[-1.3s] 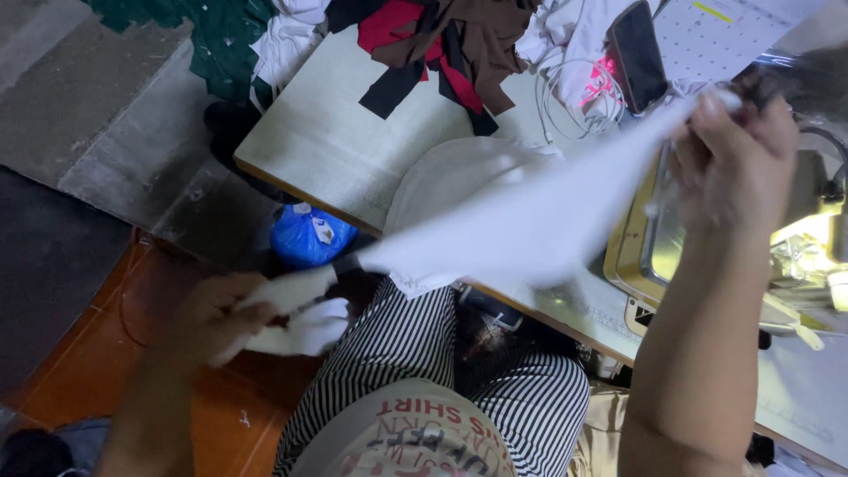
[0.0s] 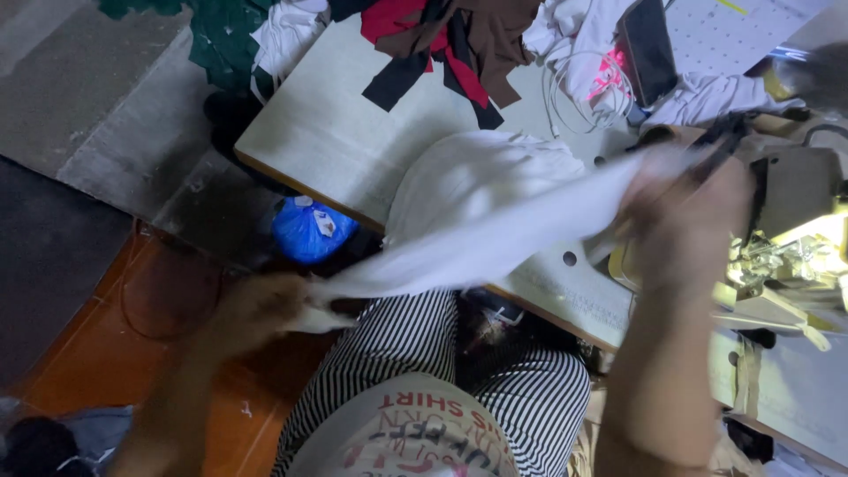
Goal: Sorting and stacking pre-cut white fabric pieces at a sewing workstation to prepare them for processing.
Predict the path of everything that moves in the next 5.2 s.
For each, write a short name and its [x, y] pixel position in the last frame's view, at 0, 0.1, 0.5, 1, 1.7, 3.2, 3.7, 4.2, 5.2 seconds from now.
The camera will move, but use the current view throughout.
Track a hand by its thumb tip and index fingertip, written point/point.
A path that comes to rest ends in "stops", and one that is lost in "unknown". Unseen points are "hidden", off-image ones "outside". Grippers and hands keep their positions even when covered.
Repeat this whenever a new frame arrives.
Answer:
black thread snips: [722, 139] [751, 72] [620, 194] [425, 293] [734, 55] [564, 129] [627, 142] [663, 150] [458, 318]
bunch of white fabric pieces: [311, 307] [275, 292] [369, 324] [371, 327] [319, 282] [356, 292] [365, 268] [338, 317] [352, 329]
white fabric piece: [497, 238] [526, 204] [490, 228] [496, 226] hidden hidden hidden hidden hidden
white fabric piece: hidden hidden hidden hidden hidden [474, 222] [506, 192] hidden hidden
white fabric piece: hidden hidden hidden hidden hidden hidden [413, 265] [501, 225] [479, 231]
left hand: [304, 306]/[317, 311] [274, 282]/[281, 277] [375, 312]/[389, 305] [368, 326]/[383, 321] [310, 284]/[316, 286] [357, 296]/[334, 309] [364, 271]/[356, 281] [347, 311]/[358, 320] [346, 332]/[364, 325]
right hand: [634, 182]/[681, 160] [682, 104]/[701, 103] [578, 194]/[584, 197] [433, 289]/[422, 316] [690, 65]/[693, 70] [520, 151]/[529, 148] [433, 245]/[426, 231] [636, 152]/[647, 145] [461, 313]/[448, 323]

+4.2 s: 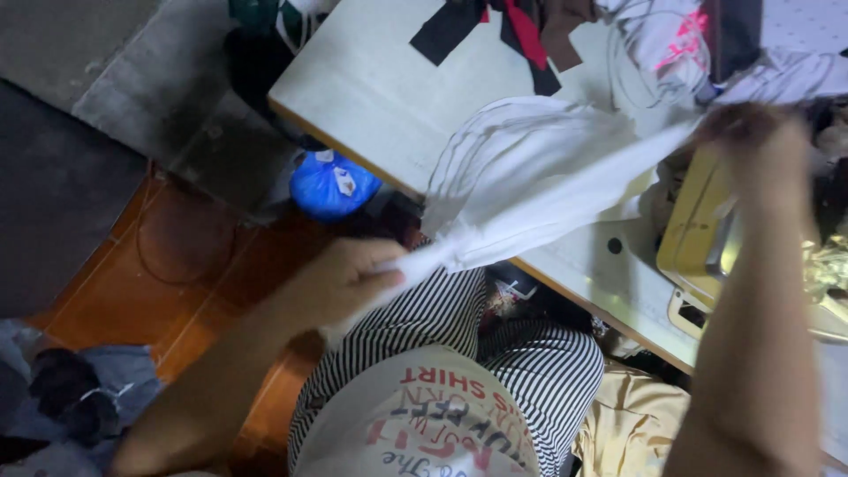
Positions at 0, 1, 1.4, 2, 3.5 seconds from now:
black thread snips: [742, 126] [508, 291] [571, 255] [697, 107] [470, 278]
bunch of white fabric pieces: [391, 281] [400, 294] [379, 272] [411, 278] [432, 284]
white fabric piece: [563, 196] [541, 201] [541, 201] hidden hidden
left hand: [402, 276]/[410, 285] [396, 296]/[412, 290] [375, 282]/[385, 283] [402, 296]/[426, 271] [431, 292]/[423, 310]
right hand: [709, 126]/[723, 118] [513, 286]/[495, 294] [580, 262]/[571, 248] [664, 116]/[670, 116] [494, 281]/[459, 293]

